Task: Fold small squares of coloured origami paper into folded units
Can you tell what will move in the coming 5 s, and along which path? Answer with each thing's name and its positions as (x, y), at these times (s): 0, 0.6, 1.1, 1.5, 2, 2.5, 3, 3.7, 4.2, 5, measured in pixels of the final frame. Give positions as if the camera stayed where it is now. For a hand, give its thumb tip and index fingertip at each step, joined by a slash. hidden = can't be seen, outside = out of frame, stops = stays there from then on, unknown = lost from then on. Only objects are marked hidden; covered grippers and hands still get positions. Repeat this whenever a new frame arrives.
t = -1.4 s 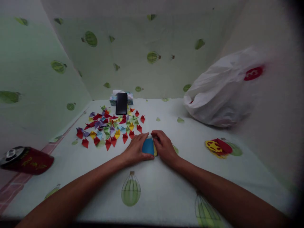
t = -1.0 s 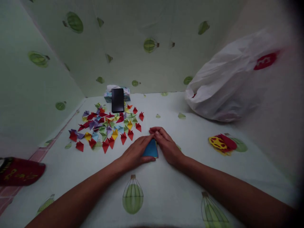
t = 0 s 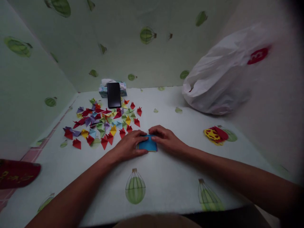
blue origami paper sheet: (148, 144) (148, 141) (151, 142) (152, 142) (152, 142) (155, 141) (152, 142) (153, 144) (153, 147) (154, 147)
stack of blue and yellow paper squares: (148, 146) (152, 132) stops
left hand: (147, 152)/(150, 140) (146, 148)/(150, 141) (149, 141)/(147, 142) (151, 139)/(148, 141) (145, 139)/(147, 141) (147, 145)/(150, 139) (150, 142)/(146, 146) (151, 143)/(146, 149) (152, 146)/(148, 150) (153, 146)/(150, 151)
right hand: (151, 138)/(148, 134) (155, 143)/(151, 146) (155, 141)/(158, 145) (157, 140)/(156, 139) (161, 140)/(158, 142) (162, 138)/(161, 139) (158, 141)/(159, 144) (157, 142)/(159, 148) (156, 147)/(160, 152) (156, 148)/(160, 152)

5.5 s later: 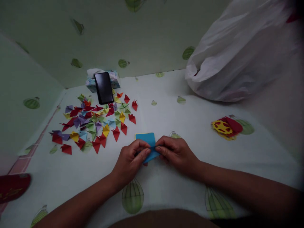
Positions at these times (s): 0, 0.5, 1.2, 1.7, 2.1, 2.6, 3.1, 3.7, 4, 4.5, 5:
blue origami paper sheet: (151, 154) (151, 152) (149, 156) (152, 161) (150, 153) (152, 153) (151, 159) (149, 159) (151, 160) (152, 162) (151, 159)
left hand: (151, 150)/(150, 152) (152, 154)/(148, 159) (156, 161)/(149, 168) (156, 158)/(144, 165) (152, 153)/(145, 157) (152, 151)/(145, 158) (153, 151)/(148, 152) (148, 150)/(147, 150) (149, 152)/(148, 152) (150, 151)/(148, 153) (148, 150)/(147, 148)
right hand: (155, 148)/(158, 155) (157, 147)/(158, 152) (155, 151)/(160, 157) (157, 145)/(164, 156) (154, 151)/(160, 156) (155, 145)/(160, 148) (155, 154)/(155, 150) (157, 152)/(154, 153) (158, 150)/(157, 152) (157, 150)/(158, 153) (156, 151)/(157, 148)

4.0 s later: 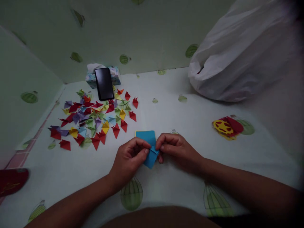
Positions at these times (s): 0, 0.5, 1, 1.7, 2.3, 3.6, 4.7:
right hand: (159, 147)/(158, 149) (158, 148)/(158, 151) (156, 148)/(157, 146) (153, 147)/(156, 150) (155, 144)/(155, 148) (153, 150)/(156, 151) (155, 145)/(153, 151)

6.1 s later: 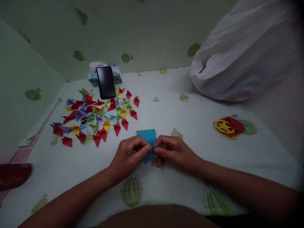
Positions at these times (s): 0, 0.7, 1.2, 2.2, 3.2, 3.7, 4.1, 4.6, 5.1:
blue origami paper sheet: (149, 155) (153, 145) (154, 154) (155, 156) stops
left hand: (151, 147)/(148, 154) (150, 145)/(147, 148) (153, 150)/(149, 149) (154, 150)/(151, 155) (154, 152)/(152, 157) (154, 152)/(151, 157) (156, 155)/(151, 160) (154, 152)/(152, 156) (154, 147)/(152, 155)
right hand: (152, 151)/(156, 154) (162, 137)/(156, 142) (155, 149)/(155, 148) (157, 152)/(156, 152) (158, 151)/(155, 150) (156, 153)/(155, 152) (156, 152)/(157, 153) (163, 153)/(156, 155) (162, 152)/(154, 152)

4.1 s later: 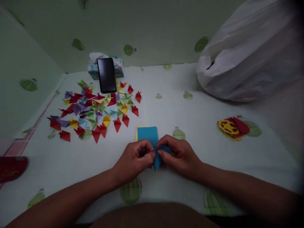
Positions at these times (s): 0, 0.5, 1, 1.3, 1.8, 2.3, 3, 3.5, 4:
blue origami paper sheet: (158, 156) (157, 157) (157, 155) (156, 150) (156, 150) (154, 147) (154, 144) (155, 142) (156, 143)
left hand: (158, 153)/(152, 158) (156, 150)/(154, 155) (156, 146)/(154, 153) (155, 143)/(151, 150) (153, 143)/(152, 149) (153, 141)/(151, 149) (152, 141)/(150, 146) (156, 147)/(153, 145) (155, 146)/(152, 147)
right hand: (158, 151)/(159, 152) (165, 152)/(158, 153) (164, 151)/(156, 151) (161, 146)/(158, 145) (157, 143)/(158, 147) (160, 139)/(159, 148) (157, 142)/(162, 144) (156, 143)/(162, 146) (155, 146)/(162, 148)

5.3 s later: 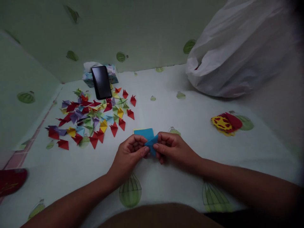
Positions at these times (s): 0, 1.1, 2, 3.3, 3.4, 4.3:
blue origami paper sheet: (152, 145) (153, 153) (153, 159) (150, 153) stops
left hand: (152, 148)/(146, 143) (152, 148)/(148, 149) (149, 152)/(149, 152) (147, 146)/(143, 146) (147, 146)/(144, 146) (151, 145)/(148, 154)
right hand: (151, 146)/(159, 150) (154, 148)/(152, 147) (156, 153)/(154, 154) (151, 144)/(157, 153) (152, 143)/(159, 155) (157, 135)/(156, 147)

